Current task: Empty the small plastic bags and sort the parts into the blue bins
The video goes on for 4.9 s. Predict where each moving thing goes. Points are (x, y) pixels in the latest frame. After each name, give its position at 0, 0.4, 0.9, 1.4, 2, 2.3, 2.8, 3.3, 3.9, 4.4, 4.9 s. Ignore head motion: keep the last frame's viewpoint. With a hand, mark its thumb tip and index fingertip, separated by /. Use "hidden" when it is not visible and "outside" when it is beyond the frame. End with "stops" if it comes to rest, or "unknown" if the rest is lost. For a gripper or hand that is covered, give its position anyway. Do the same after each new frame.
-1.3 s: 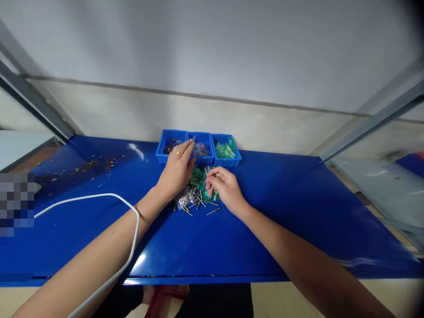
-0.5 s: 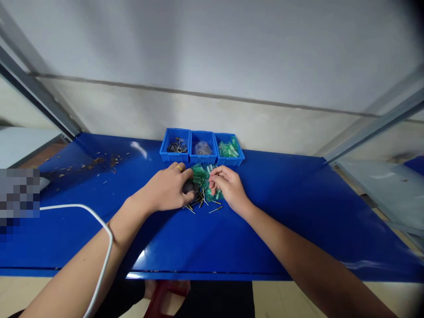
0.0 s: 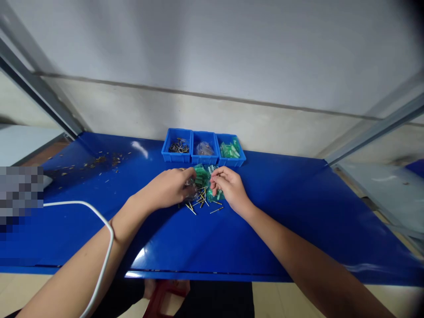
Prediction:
small clear plastic bag of parts: (189, 188) (191, 189) (202, 182) (201, 182) (204, 181) (204, 182) (205, 181) (206, 179) (205, 180) (199, 146) (204, 148)
left hand: (190, 188)/(194, 182) (194, 175)/(193, 177) (206, 173)/(202, 179) (207, 175)/(204, 179) (211, 179)/(203, 180) (209, 178)/(204, 179) (198, 177)/(202, 182) (206, 179)/(202, 169) (204, 176)/(204, 176) (195, 168)/(196, 144) (195, 169)/(199, 146)
right hand: (208, 175)/(213, 178) (209, 177)/(212, 178) (206, 176)/(208, 181) (204, 183)/(209, 181) (205, 181)/(208, 179) (205, 180)/(207, 179) stops

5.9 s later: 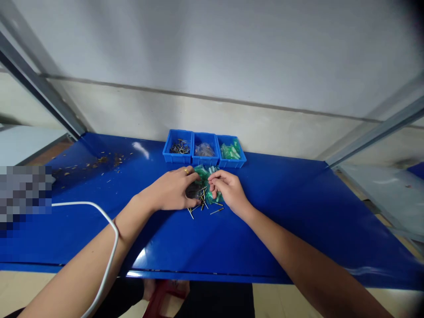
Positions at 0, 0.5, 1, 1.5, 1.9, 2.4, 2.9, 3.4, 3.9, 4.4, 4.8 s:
small clear plastic bag of parts: (193, 191) (196, 185) (202, 180) (203, 177) (203, 177) (201, 176) (201, 177) (201, 176) (203, 178) stops
left hand: (197, 199)/(199, 182) (194, 189)/(203, 180) (199, 172)/(206, 166) (205, 183)/(207, 167) (204, 184)/(206, 168) (206, 184)/(206, 166) (207, 186)/(206, 167) (208, 183)/(203, 164) (209, 185)/(206, 173) (205, 176)/(202, 179) (205, 178)/(203, 182)
right hand: (208, 180)/(209, 182) (206, 179)/(209, 182) (198, 188)/(203, 186) (205, 180)/(211, 183) (204, 180)/(209, 181) (203, 183)/(207, 184) (201, 183)/(206, 185) (202, 181)/(207, 186) (202, 181)/(207, 186) (204, 178)/(207, 181) (207, 175)/(205, 179)

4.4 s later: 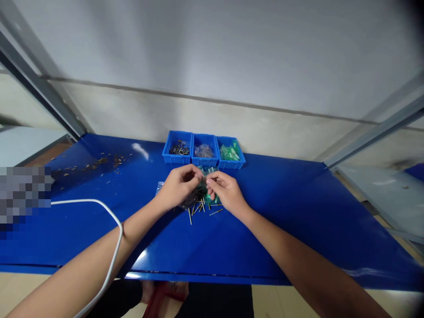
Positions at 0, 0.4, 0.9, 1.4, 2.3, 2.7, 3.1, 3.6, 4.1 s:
small clear plastic bag of parts: (202, 182) (203, 182) (205, 178) (205, 180) (203, 180) (200, 173) (199, 145) (204, 150) (204, 150)
left hand: (205, 177)/(201, 180) (204, 179)/(202, 183) (207, 183)/(202, 176) (207, 184)/(201, 179) (202, 183)/(203, 180) (199, 172)/(198, 169) (198, 164)/(199, 145) (198, 169)/(207, 163) (205, 173)/(208, 172)

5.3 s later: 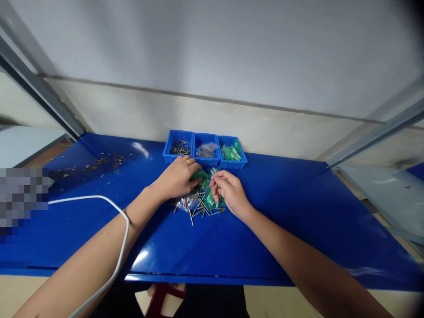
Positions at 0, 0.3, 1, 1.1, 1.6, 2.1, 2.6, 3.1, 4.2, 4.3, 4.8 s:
small green bag of white parts: (200, 178) (201, 176) (210, 174) (210, 174) (210, 174) (213, 175) (213, 170) (232, 150) stops
small green bag of white parts: hidden hidden hidden hidden hidden hidden hidden (209, 183) (211, 174) stops
left hand: (198, 179)/(201, 172) (195, 170)/(204, 165) (206, 170)/(203, 171) (207, 170)/(200, 176) (209, 170)/(205, 172) (210, 173)/(208, 176) (209, 173)/(207, 168) (203, 174)/(208, 175) (207, 168)/(204, 161) (208, 169)/(205, 160) (214, 171)/(207, 172)
right hand: (210, 177)/(213, 181) (209, 177)/(214, 178) (213, 172)/(219, 177) (213, 173)/(219, 178) (215, 171)/(219, 177) (216, 173)/(217, 171) (218, 175)/(217, 177) (229, 167)/(230, 155) (218, 174)/(217, 168) stops

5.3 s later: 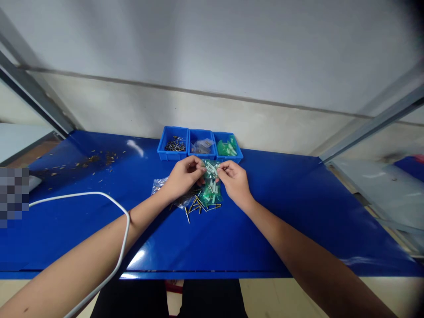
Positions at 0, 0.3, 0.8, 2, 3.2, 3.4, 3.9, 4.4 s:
small green bag of white parts: (210, 170) (210, 171) (209, 171) (234, 146) (225, 147) stops
small green bag of white parts: hidden hidden hidden (213, 173) (213, 173) (212, 173) (208, 166) (207, 170)
left hand: (209, 171)/(201, 170) (209, 171)/(201, 171) (206, 168)/(202, 170) (204, 173)/(206, 173) (217, 186)/(219, 177) (212, 178)/(218, 168) (205, 165)/(204, 156) (202, 165)/(202, 163)
right hand: (214, 168)/(218, 171) (214, 170)/(219, 172) (214, 166)/(217, 171) (235, 157)/(231, 144) (230, 162)/(220, 153) (231, 164)/(220, 162) (212, 169)/(213, 171) (209, 170)/(214, 175)

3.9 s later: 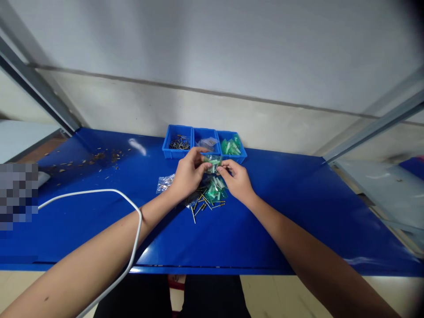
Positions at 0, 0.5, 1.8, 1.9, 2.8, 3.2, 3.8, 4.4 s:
small green bag of white parts: (213, 164) (212, 169) (215, 165) (216, 165) (228, 148) stops
small clear plastic bag of parts: hidden hidden hidden hidden hidden hidden (203, 170) (215, 169)
left hand: (209, 163)/(208, 154) (207, 163)/(207, 161) (211, 168)/(211, 166) (209, 167)/(210, 165) (216, 190)/(221, 180) (210, 178)/(215, 179) (205, 158)/(200, 164) (212, 170)/(212, 174)
right hand: (216, 167)/(217, 169) (214, 168)/(218, 173) (217, 166)/(220, 167) (221, 164)/(221, 166) (225, 147)/(218, 146) (219, 177)/(208, 169) (210, 178)/(207, 174) (215, 173)/(223, 173)

